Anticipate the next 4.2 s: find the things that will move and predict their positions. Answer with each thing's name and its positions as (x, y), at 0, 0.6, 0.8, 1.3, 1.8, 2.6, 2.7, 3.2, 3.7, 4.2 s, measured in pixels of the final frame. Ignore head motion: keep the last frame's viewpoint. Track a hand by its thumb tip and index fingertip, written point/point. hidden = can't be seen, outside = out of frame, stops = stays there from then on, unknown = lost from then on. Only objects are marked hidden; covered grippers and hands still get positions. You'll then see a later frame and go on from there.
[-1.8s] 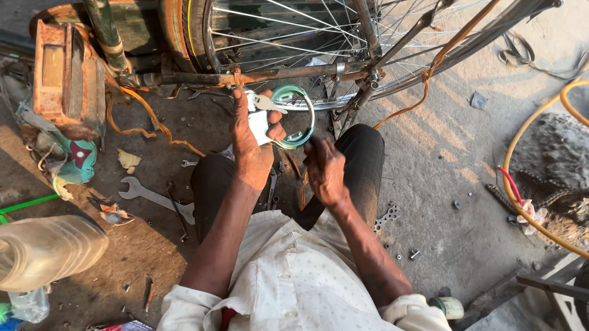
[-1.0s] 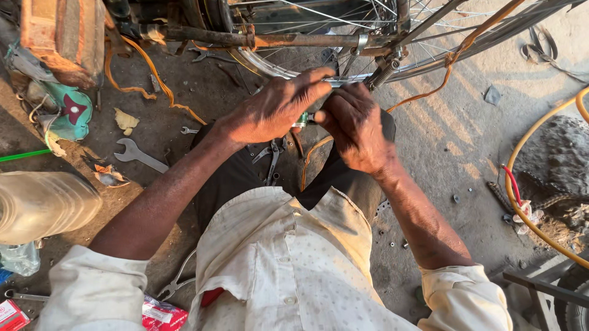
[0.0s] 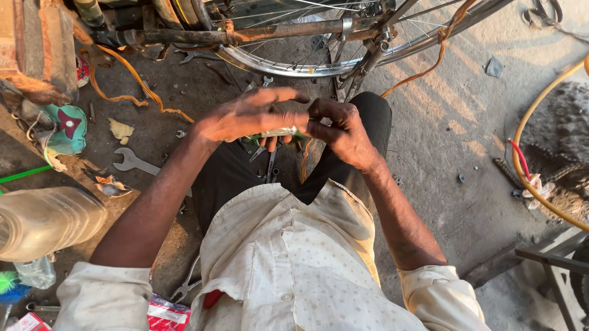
green ring bicycle lock: (278, 134) (291, 116) (290, 105) (299, 106) (264, 128) (194, 124) (221, 119) (255, 172) (220, 207) (149, 261)
bunch of silver keys: (322, 122) (309, 84) (313, 76) (325, 81) (284, 108) hidden hidden hidden hidden hidden
left hand: (297, 117)/(305, 102) (265, 65)/(284, 93) (260, 80)/(273, 97) (252, 126)/(283, 125) (247, 105)/(251, 95) (175, 91)/(182, 99) (201, 86)/(208, 96) (249, 131)/(263, 125) (157, 179)/(173, 158) (74, 275)/(86, 261)
right hand: (301, 127)/(306, 122) (301, 102)/(310, 66) (307, 91)/(317, 61) (317, 92)/(324, 75) (277, 125)/(280, 106) (403, 179)/(403, 173) (403, 201)/(406, 194) (410, 144)/(411, 138) (180, 171)/(177, 165) (154, 132)/(146, 125)

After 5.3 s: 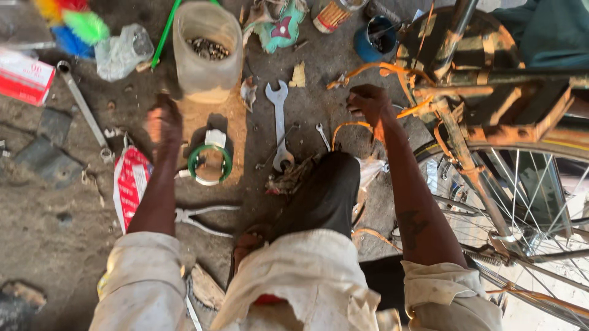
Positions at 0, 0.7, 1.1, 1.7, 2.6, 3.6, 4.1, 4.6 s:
green ring bicycle lock: (211, 161) (211, 161) (211, 161) (211, 161) (211, 161) (235, 153) (325, 120) (352, 132)
dark ribbed oil bottle with nozzle: (382, 13) hidden hidden (399, 8) (347, 167) (396, 185) (393, 158) (407, 168)
long orange cord: (368, 127) (368, 127) (368, 127) (368, 127) (383, 188) (402, 186) (395, 151) (393, 145)
left hand: (174, 90)/(162, 79) (175, 103)/(161, 65) (182, 102)/(171, 72) (173, 87)/(160, 62) (181, 89)/(180, 84) (259, 150)/(249, 127) (340, 115)/(338, 86) (366, 129)/(357, 101)
right hand: (344, 89)/(343, 82) outside (369, 10)/outside (370, 4)/outside (337, 179)/(345, 165) (412, 172)/(406, 171) (420, 150)/(410, 149) (389, 152)/(404, 137)

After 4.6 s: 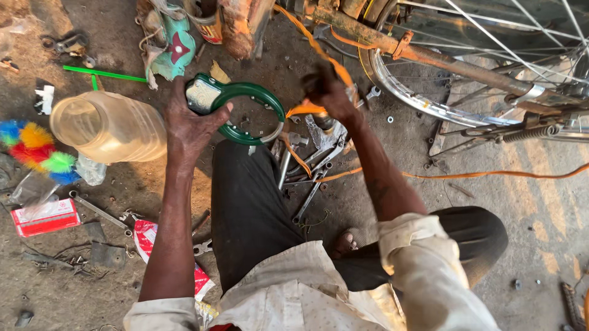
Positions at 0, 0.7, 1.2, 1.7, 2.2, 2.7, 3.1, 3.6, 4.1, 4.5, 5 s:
green ring bicycle lock: (239, 110) (304, 154) (412, 177) (438, 179) (444, 176) (450, 181) (455, 179) (476, 174) (465, 166) (461, 169) (460, 169)
dark ribbed oil bottle with nozzle: (319, 103) (387, 100) outside hidden hidden hidden outside outside outside outside outside
long orange cord: (339, 72) (302, 69) stops
left hand: (234, 102)/(204, 85) (296, 152)/(286, 123) (410, 182)/(418, 135) (436, 179)/(451, 131) (440, 172)/(450, 131) (450, 183)/(458, 140) (455, 178)/(457, 140) (480, 156)/(464, 157) (441, 148)/(438, 160) (435, 153)/(436, 173) (431, 156)/(433, 175)
right hand: (295, 99)/(298, 72) (442, 100)/(446, 82) outside outside outside outside outside outside outside (565, 302)/outside (554, 285)/outside

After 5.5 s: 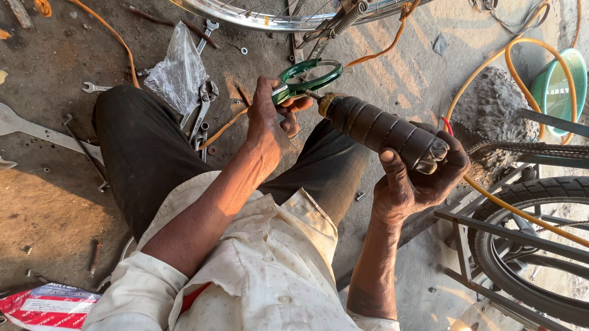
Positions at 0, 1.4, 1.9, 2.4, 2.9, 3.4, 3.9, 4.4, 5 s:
green ring bicycle lock: (306, 79) (313, 46) (328, 27) (344, 18) (295, 62) (302, 77) (319, 79) (316, 86) (308, 104)
bunch of silver keys: hidden hidden hidden (297, 87) (384, 126) (368, 110) (368, 96) (365, 93) (355, 109)
dark ribbed oil bottle with nozzle: (384, 132) (369, 218) (356, 224) (356, 224) hidden hidden hidden hidden hidden
left hand: (273, 81)/(284, 100) (280, 32)/(279, 46) (287, 30)/(301, 53) (290, 19)/(314, 34) (296, 53)/(299, 38) (298, 74)/(302, 59) (309, 79)/(318, 61) (311, 91)/(311, 70) (299, 96)/(318, 96)
right hand: (384, 152)/(440, 140) (362, 200)/(360, 195) (359, 163)/(368, 155) (301, 117)/(299, 110) (382, 124)/(382, 126) (366, 117)/(377, 94) (368, 111)/(369, 92) (369, 97)/(377, 93) (359, 110)/(367, 105)

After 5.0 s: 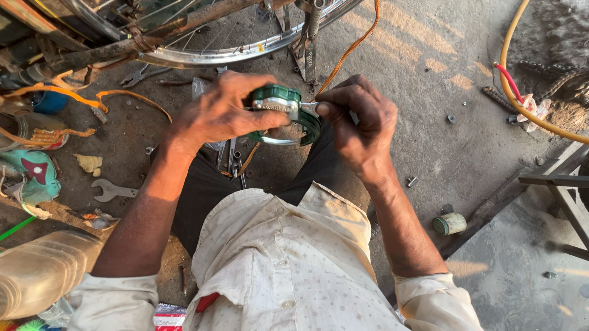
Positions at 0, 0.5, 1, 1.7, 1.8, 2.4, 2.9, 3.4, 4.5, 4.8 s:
green ring bicycle lock: (282, 114) (292, 128) (277, 126) (266, 107) (264, 104) (284, 92) (263, 87) (262, 91) (257, 120) (248, 110)
bunch of silver keys: (311, 108) hidden hidden hidden hidden hidden hidden hidden (289, 90) (274, 94)
left hand: (273, 109)/(286, 105) (295, 135)/(294, 119) (275, 131)/(278, 116) (269, 117)/(261, 107) (269, 116)/(266, 99) (266, 106)/(258, 102) (256, 99)/(247, 91) (266, 103)/(250, 104) (284, 111)/(271, 105) (264, 107)/(260, 117)
right hand: (317, 107)/(321, 100) (306, 121)/(304, 115) (290, 110)/(297, 104) (275, 92)/(279, 87) (272, 91)/(274, 87) (282, 80)/(285, 84) (260, 74)/(277, 85) (256, 70)/(261, 77) (303, 63)/(295, 61) (290, 73)/(302, 50)

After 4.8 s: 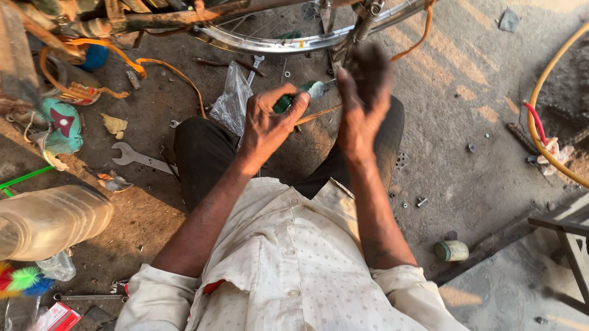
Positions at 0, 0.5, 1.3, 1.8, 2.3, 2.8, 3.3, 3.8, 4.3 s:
green ring bicycle lock: (290, 99) (268, 102) (267, 119) (265, 117) (264, 116) (231, 113) (166, 106) (165, 106) (193, 107)
bunch of silver keys: (318, 88) (309, 97) (283, 115) (270, 109) (259, 103) (251, 99) hidden hidden hidden
clear plastic bag: (232, 99) (232, 99) (232, 99) (232, 99) (232, 99) (232, 99) (232, 99) (177, 100) (204, 90)
left hand: (307, 99)/(299, 108) (276, 119)/(281, 74) (260, 92)/(296, 71) (296, 102)/(303, 79) (273, 93)/(276, 75) (218, 77)/(216, 54) (143, 75)/(158, 75) (136, 81)/(153, 87) (165, 82)/(180, 78)
right hand: (343, 70)/(358, 51) (321, 99)/(324, 96) (293, 114)/(293, 109) (296, 103)/(304, 106) (270, 99)/(273, 100) (239, 75)/(242, 72) (234, 97)/(244, 79) (270, 62)/(263, 61) (295, 52)/(292, 58)

